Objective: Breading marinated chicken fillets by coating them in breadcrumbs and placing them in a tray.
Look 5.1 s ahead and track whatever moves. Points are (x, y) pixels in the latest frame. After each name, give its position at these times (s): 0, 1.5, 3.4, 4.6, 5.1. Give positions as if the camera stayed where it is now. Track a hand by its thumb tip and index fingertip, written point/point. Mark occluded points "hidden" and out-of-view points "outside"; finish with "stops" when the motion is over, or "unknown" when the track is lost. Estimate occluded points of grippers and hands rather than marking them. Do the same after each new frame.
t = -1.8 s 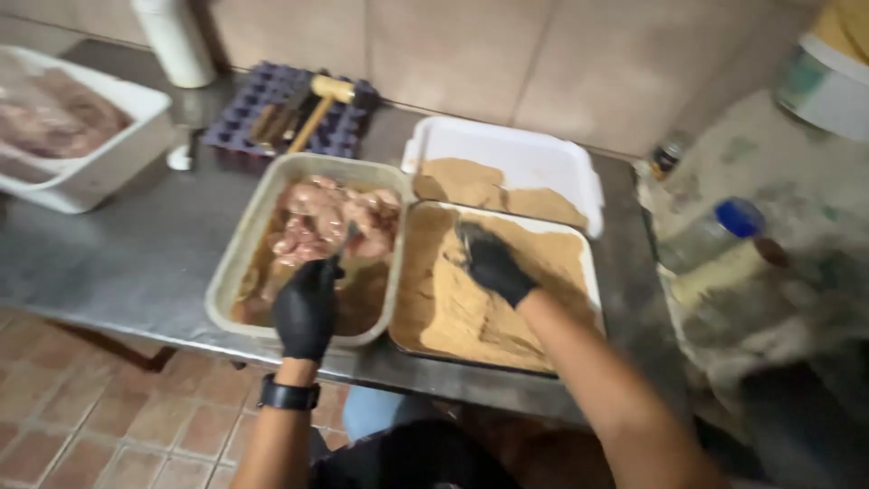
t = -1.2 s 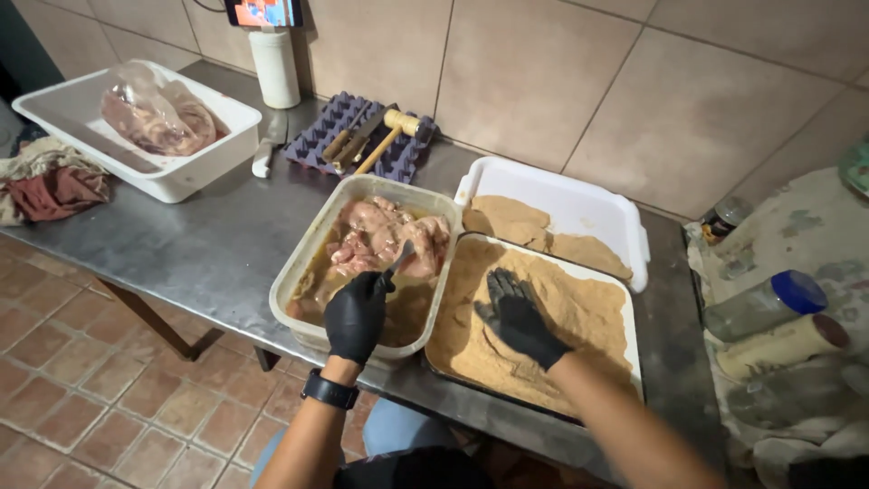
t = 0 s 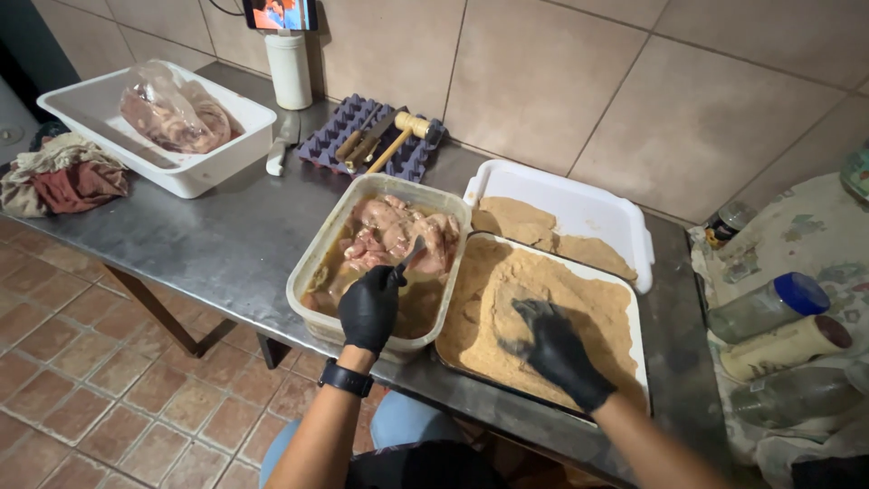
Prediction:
breaded chicken fillet: (524, 307) (538, 308) (556, 326) (565, 330) (574, 330)
right hand: (506, 338)/(515, 300) (506, 313)/(510, 288) (552, 270)/(543, 288) (536, 331)/(535, 349) (563, 328)/(560, 331)

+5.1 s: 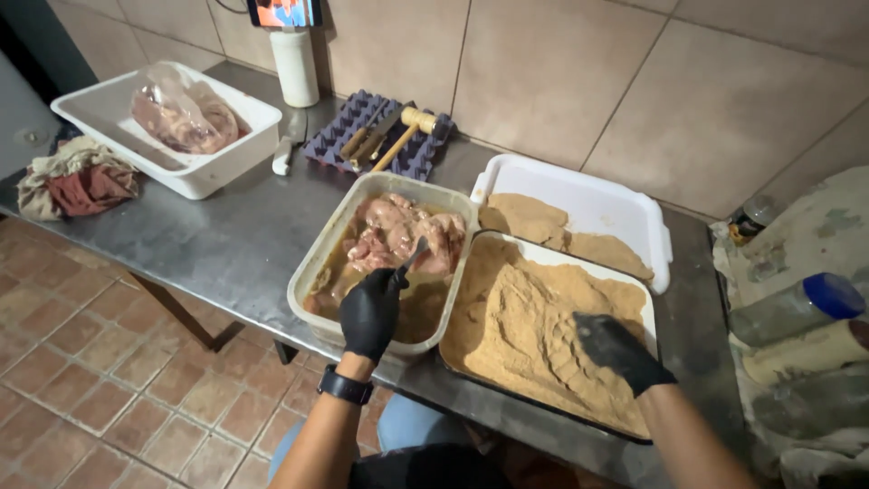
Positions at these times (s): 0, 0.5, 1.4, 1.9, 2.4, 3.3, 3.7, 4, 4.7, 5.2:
breaded chicken fillet: (587, 331) (582, 331) (570, 339) (563, 342) (557, 338) (563, 350) (573, 355) (572, 352) (576, 349) (588, 335)
right hand: (576, 330)/(572, 332) (557, 301)/(547, 304) (543, 298)/(554, 316) (538, 300)/(553, 317) (530, 302)/(546, 318) (533, 309)/(536, 332) (535, 308)/(540, 330) (538, 308)/(545, 331) (532, 344)/(531, 360) (577, 319)/(585, 336)

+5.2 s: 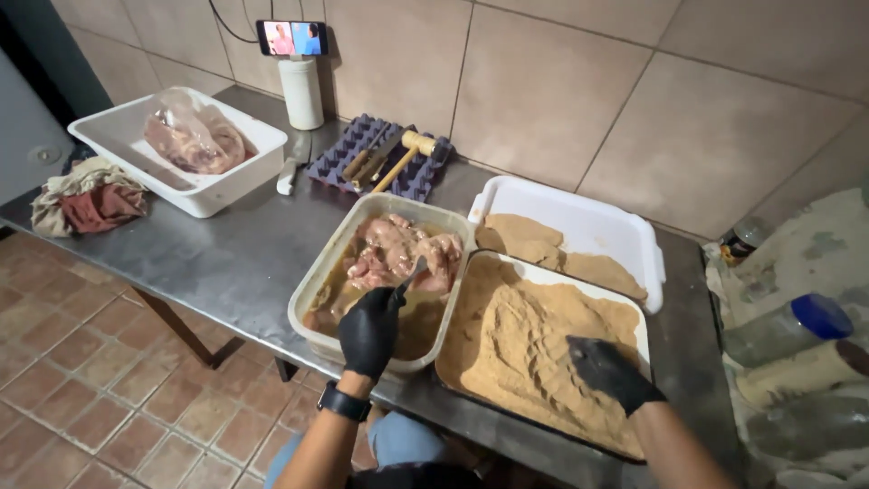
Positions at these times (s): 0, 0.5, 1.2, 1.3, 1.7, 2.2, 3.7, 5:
breaded chicken fillet: (584, 353) (590, 350) (582, 353) (577, 353) (581, 358) (597, 358) (599, 273) (609, 268)
right hand: (574, 337)/(582, 354) (579, 318)/(585, 330) (547, 324)/(554, 337) (538, 335)/(541, 343) (550, 348)/(547, 362) (580, 365)/(595, 349) (629, 288)/(632, 291) (537, 311)/(550, 289)

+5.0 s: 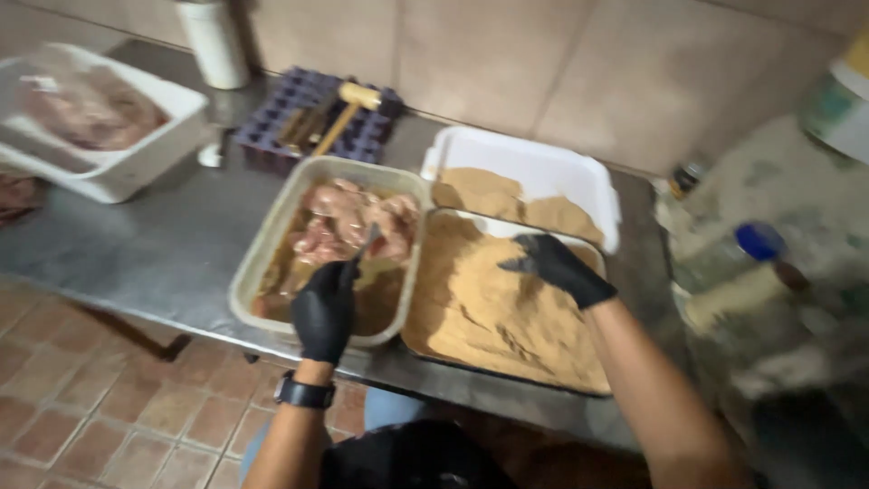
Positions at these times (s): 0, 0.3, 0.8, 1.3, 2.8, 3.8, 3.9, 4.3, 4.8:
breaded chicken fillet: (513, 265) (543, 249) (532, 282) (523, 286) (524, 299) (548, 297) (554, 284) (536, 301) (540, 293)
right hand: (497, 268)/(508, 243) (537, 245)/(550, 219) (532, 327)/(528, 293) (466, 309)/(465, 284) (505, 300)/(503, 285) (547, 289)/(547, 274) (564, 268)/(563, 255) (531, 315)/(548, 284) (542, 299)/(562, 277)

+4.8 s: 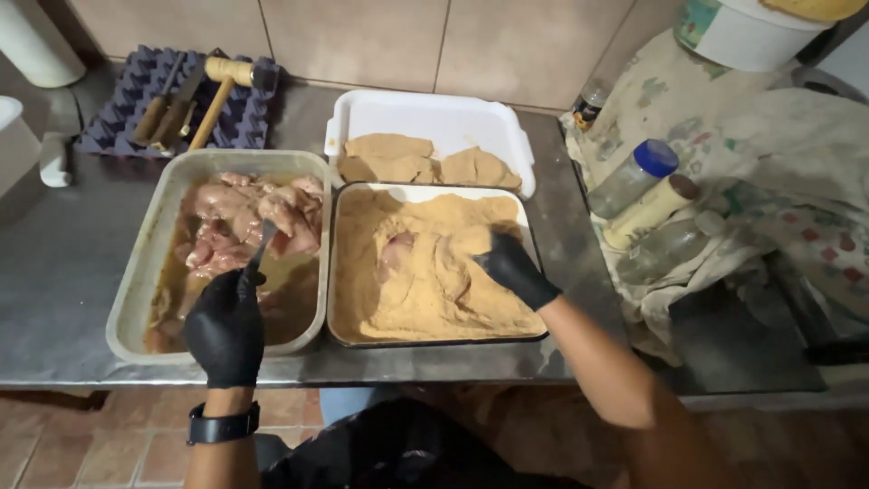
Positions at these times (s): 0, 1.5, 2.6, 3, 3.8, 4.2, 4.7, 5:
breaded chicken fillet: (464, 250) (448, 239) (455, 239) (437, 252) (442, 250) (444, 251) (452, 222) (441, 249)
right hand: (468, 255)/(484, 229) (439, 248)/(448, 228) (473, 252)/(475, 227) (398, 230)/(406, 208) (402, 246)/(407, 219) (428, 239)/(437, 219) (448, 240)/(444, 205) (457, 253)/(455, 229)

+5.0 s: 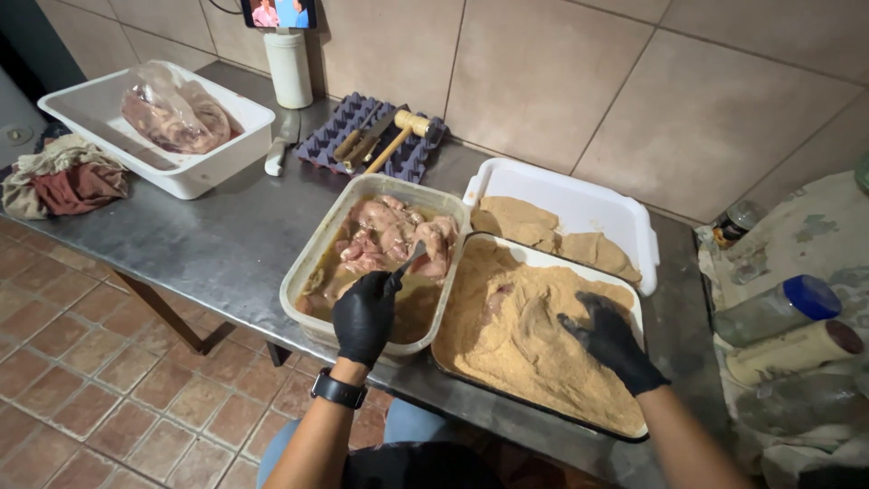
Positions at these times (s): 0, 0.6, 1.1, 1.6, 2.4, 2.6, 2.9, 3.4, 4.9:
breaded chicken fillet: (547, 318) (558, 320) (544, 313) (540, 319) (551, 323) (568, 298) (552, 315) (549, 331) (541, 321)
right hand: (560, 328)/(564, 304) (570, 336)/(584, 309) (510, 300)/(519, 275) (497, 311)/(515, 278) (537, 326)/(545, 299) (559, 310)/(561, 274) (551, 315)/(555, 298) (558, 369)/(573, 324) (520, 304)/(518, 287)

